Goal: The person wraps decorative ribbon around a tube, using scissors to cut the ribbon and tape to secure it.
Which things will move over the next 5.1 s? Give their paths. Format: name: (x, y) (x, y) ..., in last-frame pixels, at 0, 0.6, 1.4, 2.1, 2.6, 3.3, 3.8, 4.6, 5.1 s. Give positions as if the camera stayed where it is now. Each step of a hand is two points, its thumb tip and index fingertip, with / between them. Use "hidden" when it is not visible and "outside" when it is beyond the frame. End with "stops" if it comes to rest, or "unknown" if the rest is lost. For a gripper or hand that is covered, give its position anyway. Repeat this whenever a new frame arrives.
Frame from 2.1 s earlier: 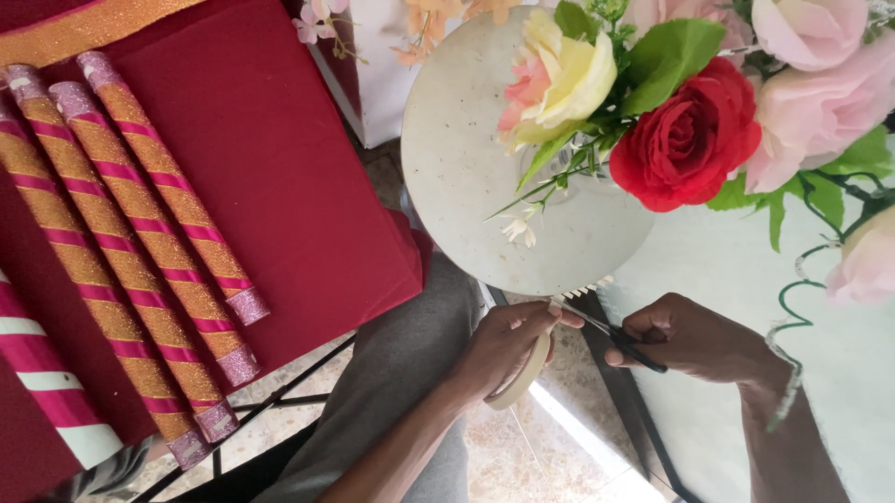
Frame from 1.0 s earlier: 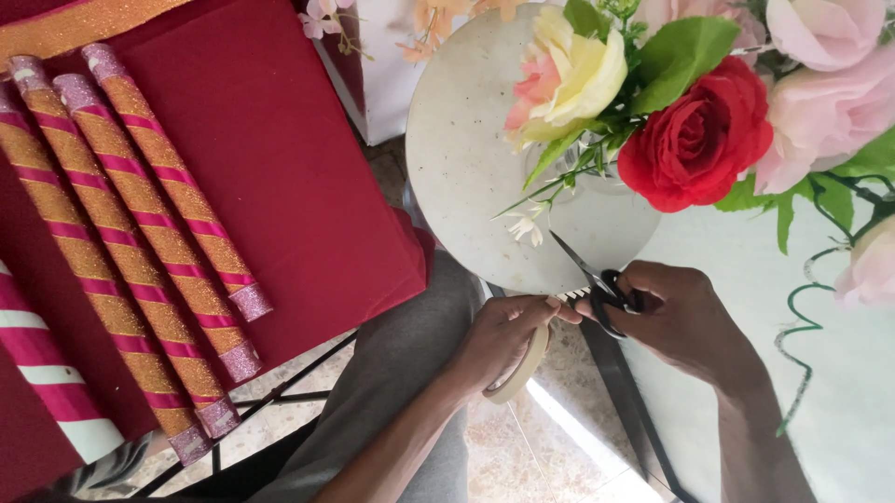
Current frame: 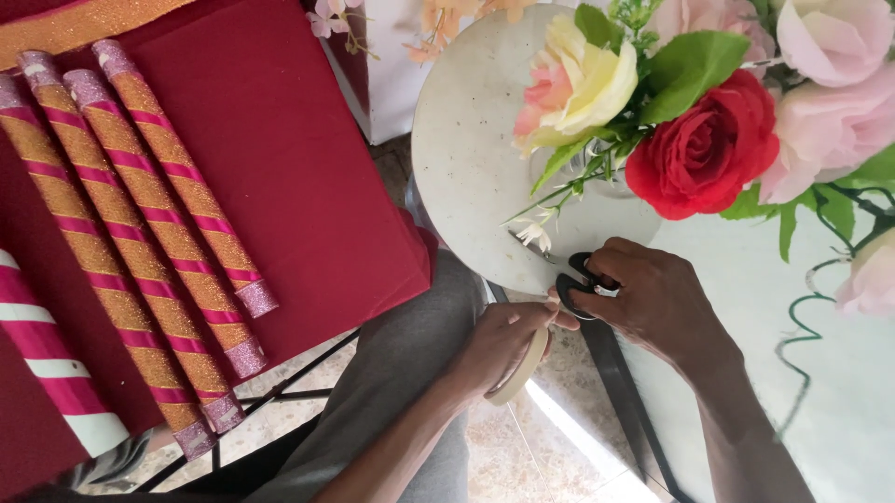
black-handled scissors: (566, 272) (626, 351) (610, 345) (627, 345) (609, 313) (559, 274) (559, 268) (616, 355) (604, 346)
left hand: (552, 305)/(565, 331) (551, 306)/(572, 328) (551, 305)/(573, 327) (545, 314)/(567, 333) (544, 304)/(566, 323) (545, 315)/(555, 333) (541, 314)/(549, 344) (540, 308)/(563, 328) (540, 306)/(564, 330)
right hand: (574, 301)/(613, 298) (609, 372)/(672, 366) (593, 363)/(651, 358) (611, 370)/(672, 360) (593, 337)/(654, 339) (560, 301)/(589, 299) (560, 294)/(591, 293) (597, 375)/(662, 368) (586, 361)/(643, 360)

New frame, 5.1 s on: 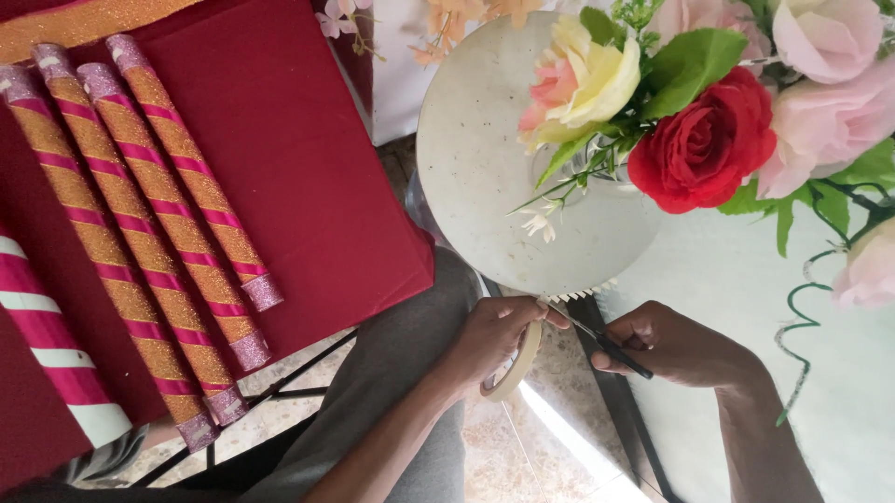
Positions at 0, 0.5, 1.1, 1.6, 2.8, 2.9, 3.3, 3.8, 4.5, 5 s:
black-handled scissors: (606, 344) (604, 340) (567, 302) (410, 234) (329, 213) stops
roll of masking tape: (512, 361) (512, 363) (459, 465) outside outside stops
pink and white striped tube: (49, 344) (49, 344) (49, 344) (49, 344) outside outside outside outside outside outside
orange glitter ribbon strip: (87, 17) (87, 17) (87, 17) (87, 17) (87, 17) (87, 17) (87, 17) (133, 42) (129, 43) (104, 45)
left hand: (544, 303)/(568, 327) (544, 306)/(568, 328) (496, 406)/(525, 417) (95, 475)/(134, 384) outside outside outside outside outside outside
right hand: (589, 358)/(644, 358) (588, 358)/(644, 359) (551, 327)/(593, 337) (397, 265)/(445, 266) (35, 310)/(87, 309) outside/(48, 341) outside outside outside outside

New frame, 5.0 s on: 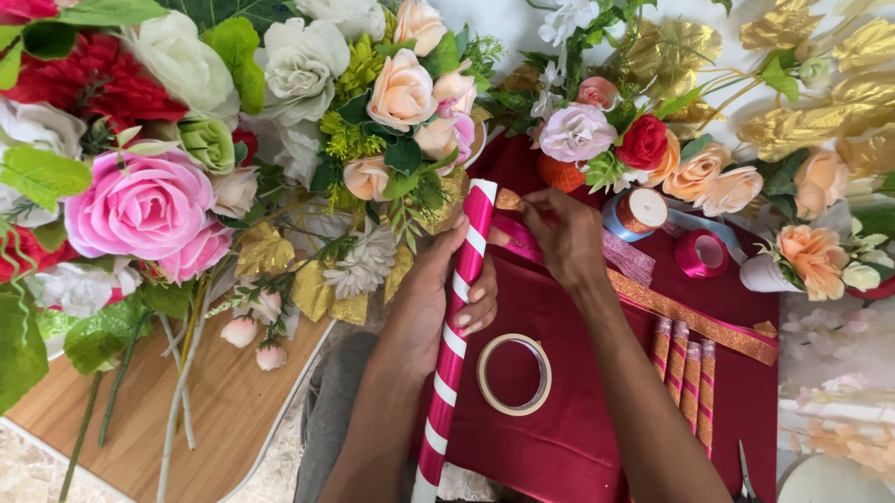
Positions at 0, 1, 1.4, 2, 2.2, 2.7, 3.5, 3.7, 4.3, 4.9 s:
pink and white striped tube: (453, 342) (576, 434) outside (716, 489) (724, 489) (693, 466) (692, 465) (686, 465) (655, 453) (642, 449)
orange glitter ribbon strip: (632, 292) hidden hidden (671, 466) (668, 466) (652, 471) (644, 467) (640, 464) (626, 456) (620, 455)
left hand: (466, 217)/(513, 236) (647, 326)/(664, 366) (721, 419)/(712, 461) (808, 445)/(808, 453) (804, 448)/(814, 449) (783, 454)/(784, 431) (788, 466)/(783, 404) (792, 457)/(791, 409) (772, 440)/(756, 401) (759, 437)/(746, 396)

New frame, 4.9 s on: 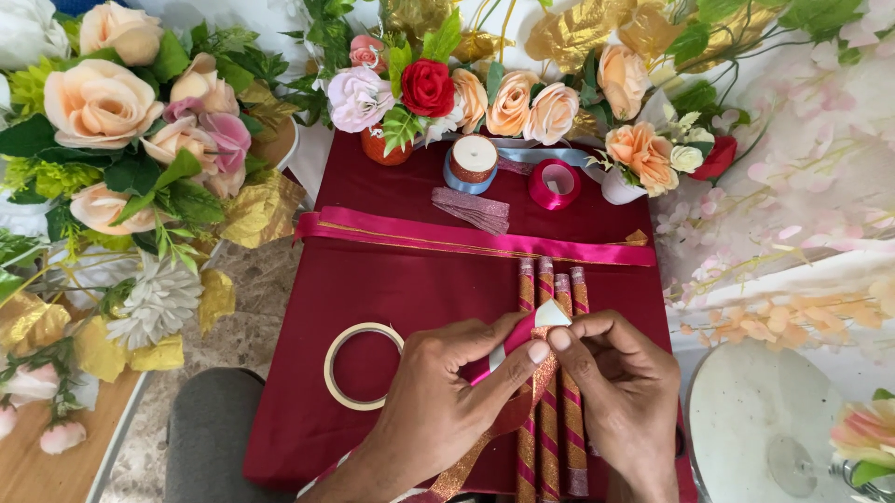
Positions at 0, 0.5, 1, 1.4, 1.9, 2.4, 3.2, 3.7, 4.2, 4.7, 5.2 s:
pink and white striped tube: (434, 408) (431, 405) (429, 405) (428, 406) (477, 396) (515, 401) (453, 451) (414, 411) (393, 403) (387, 408) (385, 409)
orange glitter ribbon strip: (515, 412) (513, 410) (512, 410) (510, 411) (517, 465) (533, 479) (511, 491) (462, 471) (431, 471) (427, 476) (423, 485)
small piece of tape: hidden hidden hidden hidden hidden outside outside (609, 395) (551, 362) stops
left hand: (542, 357)/(541, 316) (543, 352)/(547, 311) (541, 351)/(548, 319) (542, 354)/(544, 319) (523, 380)/(527, 343) (542, 384)/(540, 355) (568, 421)/(576, 381) (553, 382)/(556, 357) (536, 375)/(539, 350) (539, 377)/(545, 358) (541, 377)/(538, 358)
right hand: (557, 338)/(564, 345) (555, 338)/(561, 349) (556, 339)/(563, 350) (556, 342)/(562, 352) outside outside outside (626, 400)/(622, 393) (568, 372)/(561, 367) (560, 378)/(563, 362) (565, 385)/(566, 353)

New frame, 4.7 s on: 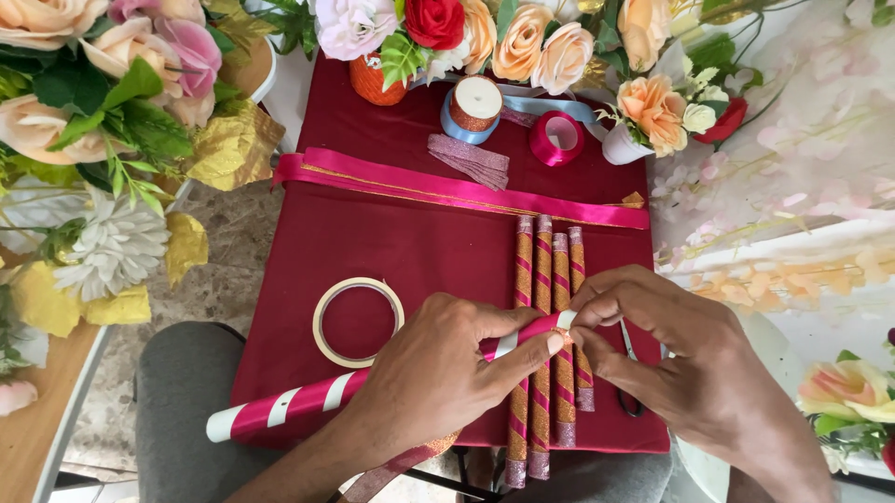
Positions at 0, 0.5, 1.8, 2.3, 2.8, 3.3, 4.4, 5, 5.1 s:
pink and white striped tube: (392, 374) (389, 376) (400, 368) (454, 363) (458, 352) (457, 353) (479, 357) (474, 358) (473, 352)
orange glitter ribbon strip: (436, 444) (432, 453) (452, 437) (497, 381) (510, 381) (513, 381) (542, 385) (535, 382) (525, 379)
left hand: (560, 345)/(558, 325) (562, 345)/(552, 325) (557, 335)/(555, 312) (529, 278)/(517, 287) (512, 257)/(497, 276) (507, 252)/(501, 275) (525, 261)/(545, 313) (539, 274)/(515, 336) (520, 265)/(501, 334)
right hand: (580, 347)/(582, 330) (584, 354)/(584, 320) (564, 321)/(563, 320) (535, 300)/(525, 278) (528, 290)/(525, 305) (525, 291)/(527, 302) (539, 298)/(518, 289) (535, 293)/(524, 283) (532, 293)/(523, 280)

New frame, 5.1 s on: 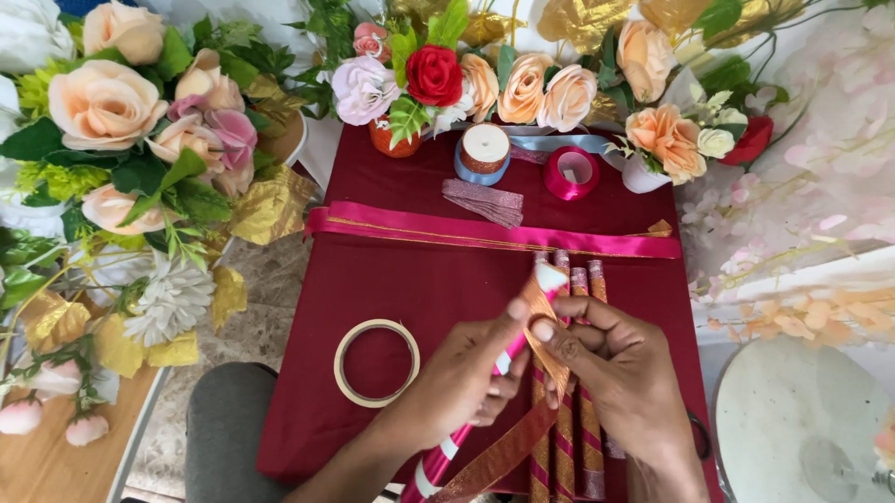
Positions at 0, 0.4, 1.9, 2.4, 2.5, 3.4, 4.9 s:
pink and white striped tube: (478, 394) (471, 385) (489, 384) (478, 377) (474, 373) (475, 373) (493, 372)
orange glitter ribbon strip: (538, 422) (549, 429) (557, 431) (542, 422) (546, 425) (550, 427) (548, 417)
left hand: (520, 306)/(509, 375) (507, 285)/(497, 357) (522, 300)/(524, 382) (515, 290)/(501, 365) (502, 279)/(494, 356) (506, 282)/(498, 357) (517, 291)/(505, 373)
right hand: (542, 333)/(535, 319) (535, 328)/(534, 340) (540, 329)/(523, 325) (533, 327)/(522, 323) (529, 324)/(522, 339) (530, 324)/(534, 343) (538, 325)/(534, 315)

